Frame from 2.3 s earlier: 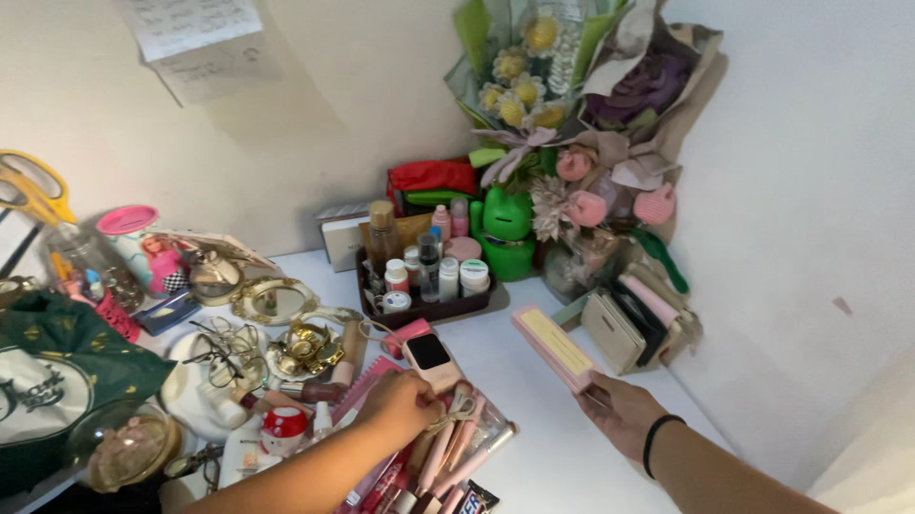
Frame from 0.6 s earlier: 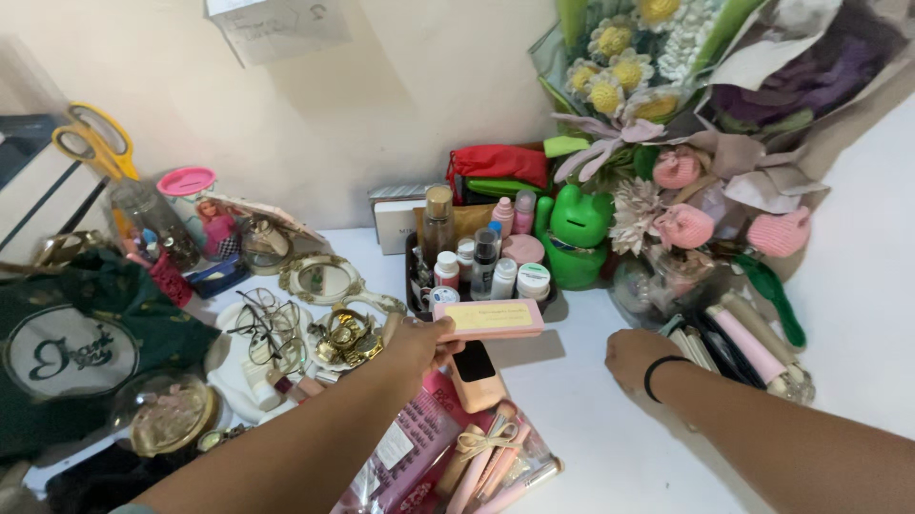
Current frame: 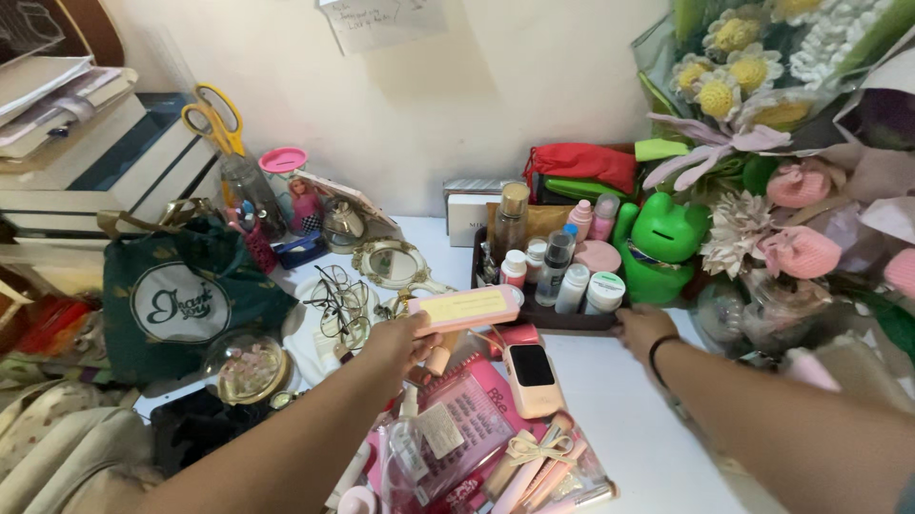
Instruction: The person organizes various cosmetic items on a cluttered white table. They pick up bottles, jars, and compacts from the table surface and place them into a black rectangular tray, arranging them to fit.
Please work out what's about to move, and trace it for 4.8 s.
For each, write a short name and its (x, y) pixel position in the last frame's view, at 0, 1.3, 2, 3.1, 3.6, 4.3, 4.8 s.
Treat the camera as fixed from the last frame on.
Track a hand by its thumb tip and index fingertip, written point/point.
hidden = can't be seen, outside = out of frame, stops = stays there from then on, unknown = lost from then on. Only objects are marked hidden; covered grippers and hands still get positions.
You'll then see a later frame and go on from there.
long pink box with yellow label: (465, 307) (537, 315) (473, 330) (429, 372) (382, 308) stops
pink device with black screen: (532, 378) (532, 378) (532, 378) (541, 385) (507, 376) (442, 374) (440, 356)
pink makeup brush set with ribbon: (540, 465) (540, 465) (540, 465) (540, 465) (541, 464) (461, 448) (441, 472)
flat pink plastic packet: (455, 433) (455, 433) (455, 433) (460, 487) (417, 444) (341, 439) (394, 470)
beige wallet: hidden (777, 412) (814, 424) (800, 427) stops
left hand: (422, 314)/(431, 324) (499, 327)/(493, 330) (436, 355)/(441, 361) (522, 418)/(527, 365) outside/(524, 427) outside/(445, 435) (526, 377)/(520, 361)
right hand: (615, 310)/(616, 318) (789, 450)/(848, 386) (748, 438)/(732, 397) (567, 401)/(565, 375) (539, 423)/(521, 366) (487, 394)/(481, 369) (627, 322)/(622, 327)

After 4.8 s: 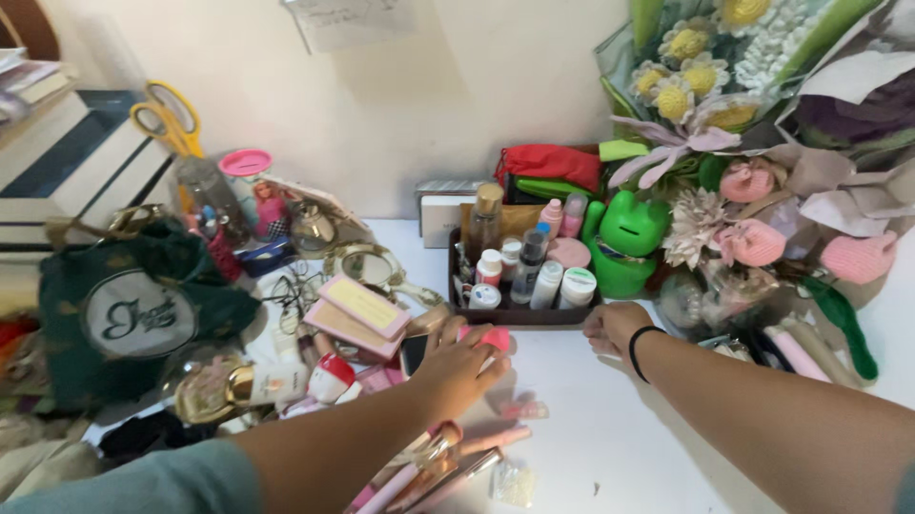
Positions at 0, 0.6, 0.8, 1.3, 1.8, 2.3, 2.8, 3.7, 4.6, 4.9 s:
dark rectangular tray: (523, 293) (529, 298) (529, 304) (538, 351) (572, 394) (632, 461) (666, 507) outside (656, 506) (656, 506)
pink device with black screen: (417, 354) (424, 364) (426, 368) (431, 376) (417, 359) (427, 385) stops
hot pink cylinder: (486, 338) (486, 324) (442, 294) (392, 314) (381, 332) stops
round pink compact: (568, 253) (568, 253) (568, 253) (568, 253) (568, 253) (568, 253) (568, 253) (754, 497) (752, 501) (745, 497)
left hand: (504, 369)/(497, 355) (490, 363)/(497, 347) (461, 334)/(458, 307) (423, 365)/(403, 329) (479, 405)/(470, 399) (526, 422)/(523, 417) (555, 464)/(552, 453) outside (609, 512)/(606, 490) (598, 509)/(596, 480)
right hand: (597, 314)/(592, 319) (596, 310)/(595, 310) (598, 321)/(593, 323) (619, 376)/(613, 377) (666, 451)/(656, 446) outside outside outside outside/(795, 511) outside

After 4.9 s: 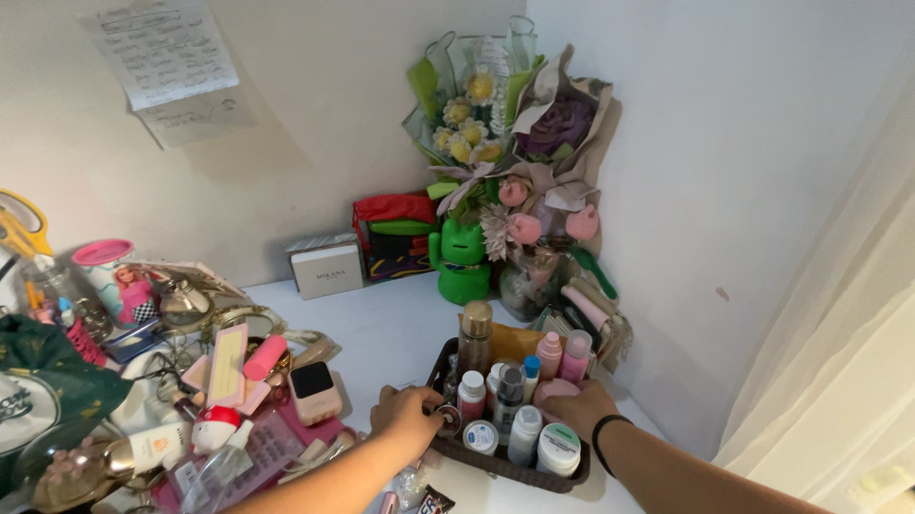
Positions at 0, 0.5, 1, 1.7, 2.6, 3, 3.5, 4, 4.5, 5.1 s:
tall gold-capped bottle: (475, 337) (475, 337) (475, 333) (408, 292) (372, 324) stops
pink bottle with clear cap: (575, 356) (575, 356) (574, 354) (573, 327) (356, 341) (340, 354) (352, 350) stops
white-capped pink pill bottle: (470, 395) (470, 395) (470, 395) (470, 395) (470, 395) (470, 395) (470, 395) (472, 398) (423, 360) (351, 395)
white-capped pale pill bottle: (495, 383) (495, 383) (495, 383) (495, 383) (495, 383) (495, 383) (482, 386) (482, 356) (448, 324) (376, 395)
left hand: (441, 420)/(440, 404) (427, 417)/(433, 390) (472, 351)/(464, 316) (421, 298)/(403, 268) (368, 360)/(350, 331) (350, 371)/(331, 350) (394, 405)/(363, 371) (468, 409)/(471, 379) (418, 356)/(414, 331) (338, 397)/(341, 375)
right hand: (546, 401)/(563, 396) (557, 391)/(583, 368) (567, 377)/(600, 350) (564, 326)/(579, 309) (368, 354)/(365, 327) (459, 368)/(457, 357) (469, 387)/(456, 371) (481, 354)/(473, 334) (451, 323)/(449, 298) (373, 394)/(363, 371)

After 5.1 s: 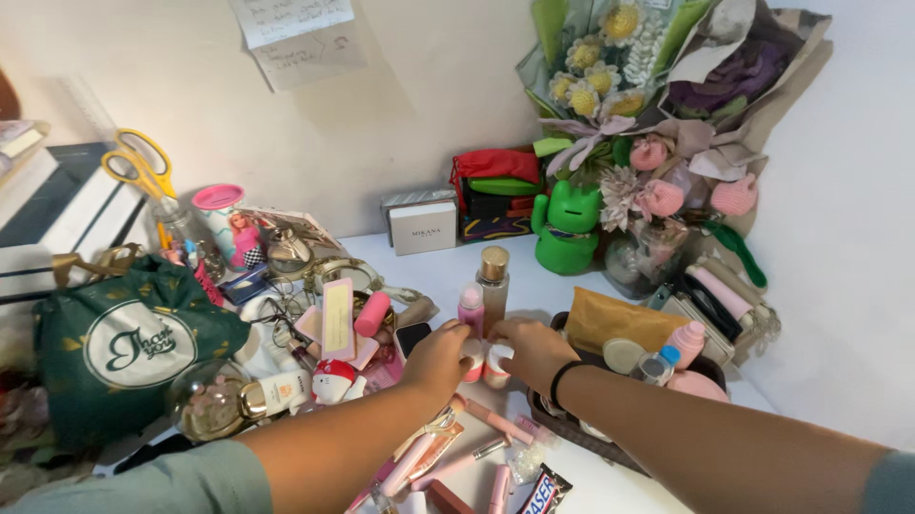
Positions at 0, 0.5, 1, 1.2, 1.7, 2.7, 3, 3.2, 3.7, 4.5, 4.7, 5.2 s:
light pink spray bottle: (685, 343) (685, 343) (685, 343) (685, 343) (685, 343) (685, 343) (685, 343) (687, 343) (692, 344) (697, 336) (697, 341) (705, 341)
round cream makeup puff: (623, 356) (623, 356) (623, 356) (623, 356) (623, 356) (623, 356) (623, 356) (623, 356) (623, 356) (615, 346) (604, 330) (566, 329)
small clear tube: (555, 354) (555, 354) (560, 343) (563, 326) (573, 302) (574, 306) (557, 335) (561, 366) hidden hidden hidden hidden
left hand: (467, 364)/(469, 341) (458, 359)/(453, 319) (466, 373)/(443, 322) (478, 373)/(464, 326) (563, 414)/(567, 410) (558, 393)/(556, 394) (556, 349)/(551, 338) (556, 383)/(558, 377) (611, 356)/(605, 357) (619, 342)/(615, 332) (604, 329)/(596, 320) (551, 326)/(549, 319)
right hand: (503, 365)/(491, 339) (575, 347)/(566, 347) (549, 359)/(547, 355) (557, 341)/(557, 341) (575, 318)/(568, 307) (581, 339)/(585, 327) (570, 357)/(564, 354) (575, 344)/(561, 338) (685, 323)/(670, 312) (690, 348)/(683, 325) (689, 335)/(686, 319) (576, 367)/(559, 297)

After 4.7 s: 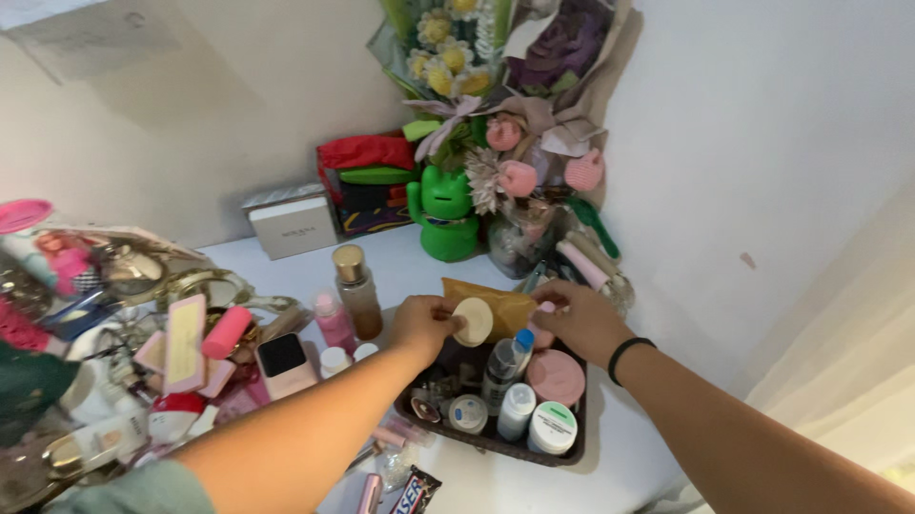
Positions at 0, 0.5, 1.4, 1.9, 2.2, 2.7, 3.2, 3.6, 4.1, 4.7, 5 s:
light pink spray bottle: (540, 326) (538, 327) (538, 327) (538, 327) (539, 331) (559, 326) (575, 331) (571, 331) (575, 330) (577, 323) (571, 322)
clear spray bottle with dark top: (500, 373) (500, 373) (500, 373) (500, 373) (500, 373) (500, 373) (507, 369) (499, 369) (483, 314) (545, 310) (541, 323)
round cream makeup puff: (472, 321) (415, 332) (396, 350) (328, 441) stops
left hand: (464, 322)/(459, 313) (402, 329)/(404, 321) (385, 346)/(381, 343) (317, 438)/(312, 423) (314, 441)/(315, 425) (416, 373)/(411, 355) (515, 391)/(512, 346) (503, 388)/(498, 350) (490, 319)/(485, 293) (545, 329)/(549, 303) (531, 331)/(547, 315)
right hand: (536, 319)/(537, 302) (412, 374)/(393, 302) (419, 348)/(414, 304) (531, 323)/(516, 301) (537, 333)/(534, 306) (562, 335)/(559, 306) (577, 343)/(575, 309) (571, 342)/(571, 315) (569, 346)/(569, 318) (552, 329)/(565, 288) (554, 337)/(550, 301)

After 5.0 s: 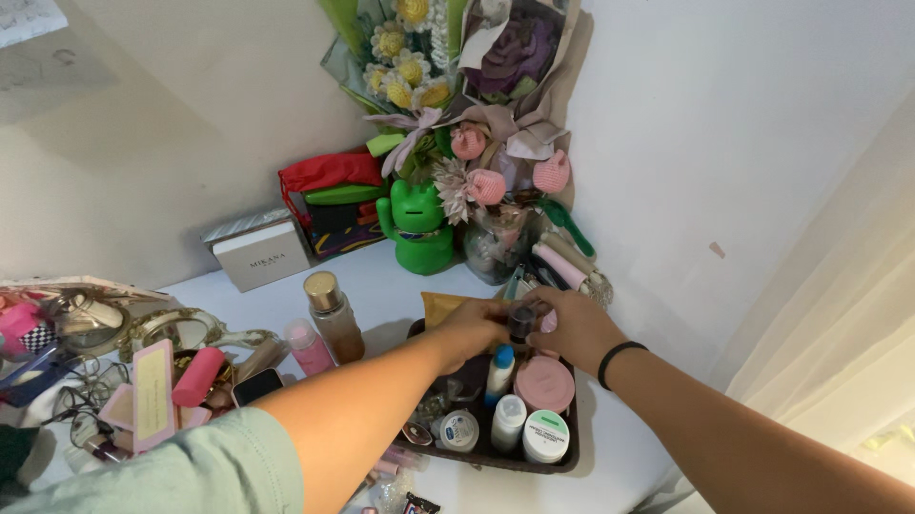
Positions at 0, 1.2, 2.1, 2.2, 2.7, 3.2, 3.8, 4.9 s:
tall gold-capped bottle: (333, 317) (333, 317) (330, 306) (338, 299) (424, 328) (423, 311) stops
pink bottle with clear cap: (309, 348) (309, 348) (308, 340) (313, 341) (341, 325) (418, 350) (503, 315) (483, 347)
left hand: (511, 337)/(526, 319) (406, 330)/(414, 322) (313, 352)/(304, 324) (317, 355)/(307, 326) (351, 332)/(323, 284) (415, 370)/(425, 319) (501, 330)/(509, 298) (451, 407)/(456, 381)
right hand: (532, 342)/(526, 306) (492, 311)/(487, 267) (330, 313)/(333, 268) (334, 300)/(343, 255) (432, 341)/(431, 301) (466, 323)/(453, 267) (542, 293)/(541, 249) (500, 354)/(485, 340)

